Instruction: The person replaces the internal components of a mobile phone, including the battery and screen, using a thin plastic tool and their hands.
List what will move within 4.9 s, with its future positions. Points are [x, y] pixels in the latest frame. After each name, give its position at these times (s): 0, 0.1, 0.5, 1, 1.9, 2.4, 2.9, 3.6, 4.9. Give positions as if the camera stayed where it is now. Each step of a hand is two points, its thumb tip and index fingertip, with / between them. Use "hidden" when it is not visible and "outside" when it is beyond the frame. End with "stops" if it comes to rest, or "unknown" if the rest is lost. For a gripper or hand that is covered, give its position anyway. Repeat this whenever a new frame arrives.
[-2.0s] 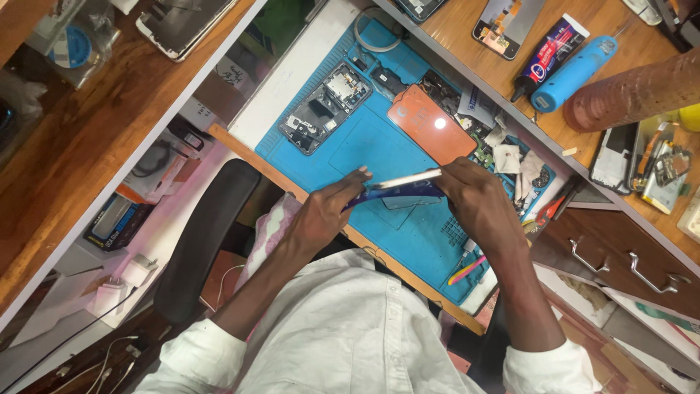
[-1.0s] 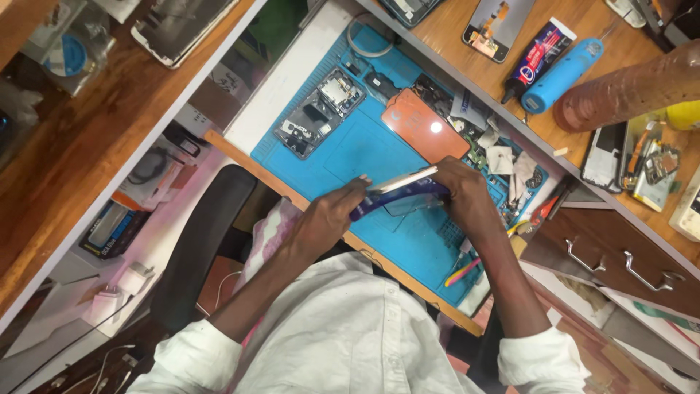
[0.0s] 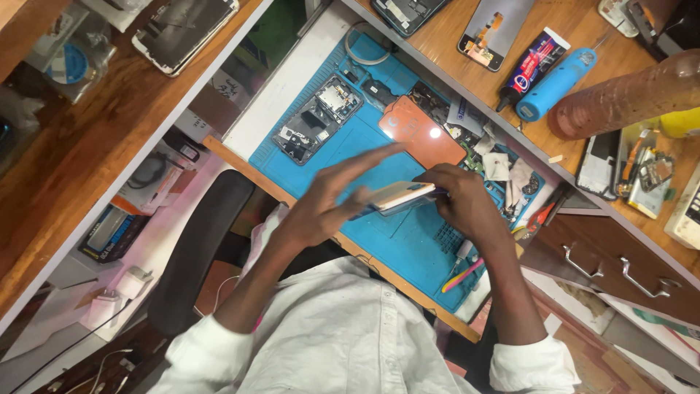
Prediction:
smartphone with pale gold frame and cracked glass: [402, 197] [401, 192] [383, 180] [389, 173] [374, 170] [370, 159] [380, 161] [390, 169] [393, 176]
thin flexible plastic prying sheet: [402, 205] [422, 191] [410, 175] [400, 170] [405, 165] [395, 161] [387, 168] [390, 177] [398, 185]
left hand: [361, 197]/[391, 155] [411, 191]/[428, 170] [395, 160]/[407, 165] [407, 149]/[417, 155] [374, 132]/[394, 133] [358, 121]/[384, 129] [372, 116]/[410, 130] [359, 184]/[360, 180] [362, 202]/[358, 189]
right hand: [440, 198]/[420, 180] [440, 191]/[418, 172] [433, 177]/[415, 166] [422, 172]/[427, 167] [418, 172]/[416, 165] [418, 170]/[426, 163] [435, 173]/[424, 164] [436, 181]/[423, 174] [425, 189]/[424, 173]

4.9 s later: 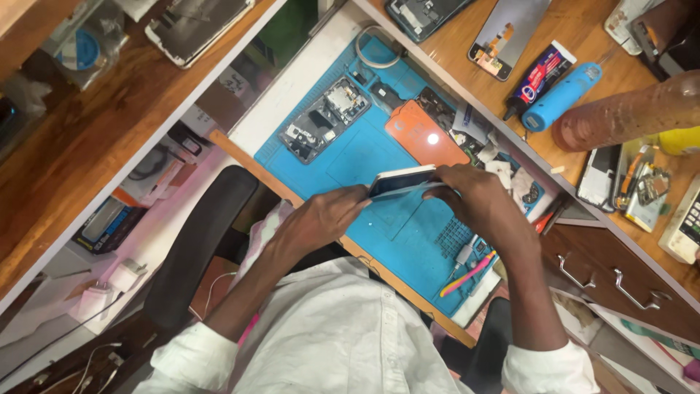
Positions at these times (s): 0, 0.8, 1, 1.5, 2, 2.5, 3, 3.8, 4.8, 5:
thin flexible plastic prying sheet: [405, 190] [402, 189] [399, 187] [394, 189] [398, 191] [405, 179] [402, 176] stops
left hand: [368, 206]/[364, 193] [368, 201]/[365, 187] [365, 201]/[361, 193] [366, 201]/[358, 200] [366, 202]/[363, 201] [384, 166]/[407, 146] [363, 148]/[405, 139] [358, 140]/[407, 144] [351, 137]/[407, 143] [350, 134]/[406, 142]
right hand: [431, 196]/[431, 180] [428, 192]/[432, 174] [431, 187]/[432, 178] [431, 181]/[425, 173] [429, 188]/[427, 181] [426, 189]/[426, 174] [384, 203]/[454, 146] [396, 186]/[454, 137] [386, 196]/[424, 169] [382, 192]/[400, 193]

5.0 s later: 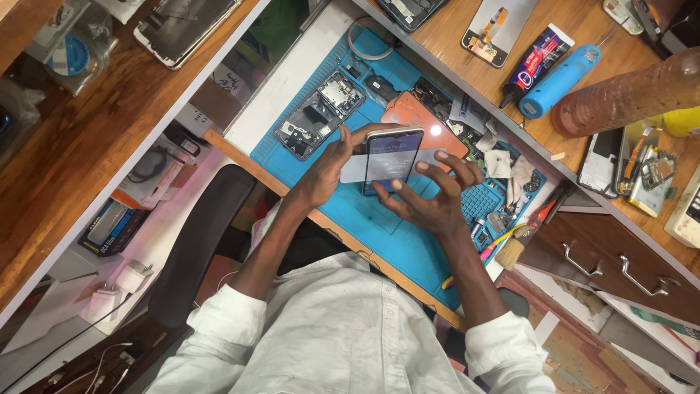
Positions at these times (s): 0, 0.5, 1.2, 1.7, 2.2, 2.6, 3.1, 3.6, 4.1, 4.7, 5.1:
left hand: [339, 126]/[399, 133] [335, 124]/[397, 134] [349, 175]/[389, 117] [369, 173]/[400, 146] [365, 188]/[405, 122] [360, 186]/[387, 108] [374, 196]/[375, 103] [353, 176]/[350, 128] [335, 140]/[390, 139] [372, 199]/[356, 135] [375, 186]/[359, 135]
right hand: [377, 185]/[394, 185] [375, 222]/[380, 200] [374, 224]/[379, 198] [376, 222]/[381, 200] [412, 191]/[429, 174] [426, 168]/[436, 159] [427, 167]/[431, 162] [430, 171]/[431, 165] [427, 168]/[432, 156] stops

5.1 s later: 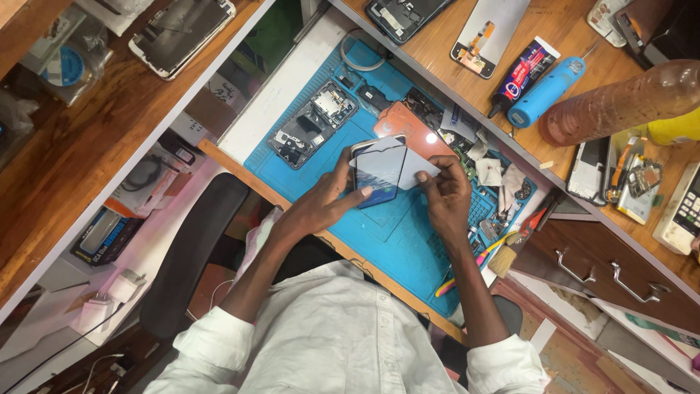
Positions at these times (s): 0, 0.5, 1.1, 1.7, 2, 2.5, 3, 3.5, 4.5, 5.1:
smartphone with pale gold frame and cracked glass: [377, 172] [378, 171] [373, 167] [385, 177] [387, 181] [385, 181] [389, 183] [387, 186] stops
thin flexible plastic prying sheet: [396, 164] [397, 164] [396, 157] [385, 182] [389, 187] [387, 192] [388, 196] [384, 196] [387, 204] [389, 197]
left hand: [370, 191]/[353, 141] [366, 198]/[353, 142] [359, 187]/[358, 138] [345, 160]/[384, 161] [359, 190]/[344, 170] [339, 198]/[341, 205] [339, 200]/[338, 204] [333, 204]/[339, 205] [339, 207]/[348, 194] [347, 228]/[354, 183]
right hand: [418, 173]/[426, 163] [418, 173]/[426, 162] [419, 171]/[428, 159] [430, 180]/[423, 168] [433, 190]/[425, 175] [441, 194]/[422, 180] [441, 201]/[421, 179] [435, 202]/[417, 189] [434, 207]/[417, 190] [434, 199]/[416, 186]

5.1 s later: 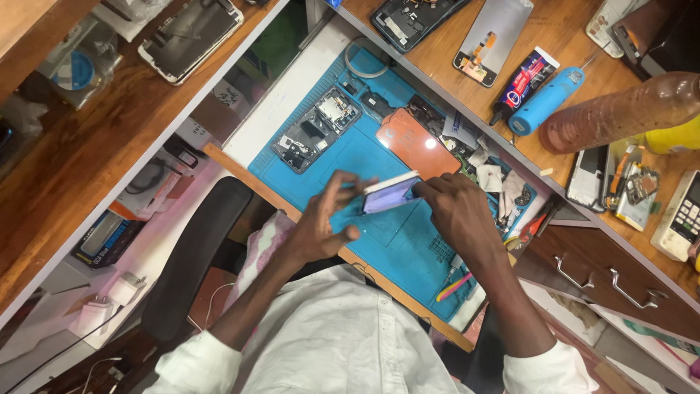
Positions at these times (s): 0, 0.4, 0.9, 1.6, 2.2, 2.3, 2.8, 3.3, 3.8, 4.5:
smartphone with pale gold frame and cracked glass: [389, 193] [394, 200] [393, 196] [381, 190] [384, 191] [385, 191] [387, 191] [370, 190] [384, 189] [387, 187]
thin flexible plastic prying sheet: [394, 202] [396, 205] [392, 203] [385, 200] [387, 200] [387, 200] [387, 200] [379, 199] [384, 197] [390, 204]
left hand: [356, 233]/[360, 188] [367, 178]/[415, 186] [389, 184]/[418, 188] [369, 175]/[409, 182] [373, 178]/[416, 177] [372, 180]/[417, 177] [376, 177]/[419, 179] [341, 176]/[386, 174] [374, 169]/[411, 176] [379, 171]/[410, 177]
right hand: [439, 205]/[421, 192] [441, 210]/[426, 199] [443, 211]/[424, 193] [441, 201]/[418, 185] [440, 201]/[422, 189] [443, 200]/[423, 188] [444, 199]/[425, 188] [415, 209]/[412, 193] [427, 198]/[417, 190] [426, 208]/[412, 196]

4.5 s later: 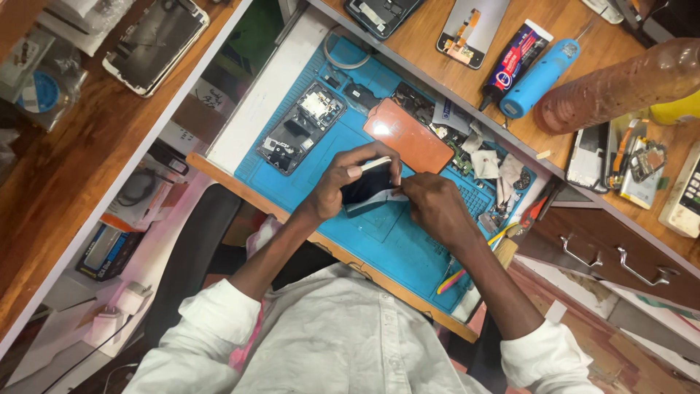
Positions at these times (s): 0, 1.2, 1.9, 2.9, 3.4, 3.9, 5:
smartphone with pale gold frame and cracked glass: [367, 185] [375, 189] [360, 180] [390, 157] [395, 153] [399, 150] [379, 139]
thin flexible plastic prying sheet: [378, 199] [387, 203] [375, 199] [400, 209] [393, 214] [395, 217] [377, 200]
left hand: [355, 170]/[392, 172] [369, 171]/[402, 182] [349, 161]/[385, 167] [425, 165]/[404, 131] [424, 144]/[404, 134] [429, 136]/[408, 128] [401, 113]/[395, 123]
right hand: [415, 200]/[400, 189] [417, 205]/[408, 177] [411, 202]/[394, 185] [385, 208]/[397, 199] [380, 224]/[387, 228] [385, 232]/[392, 231] [370, 231]/[376, 236]

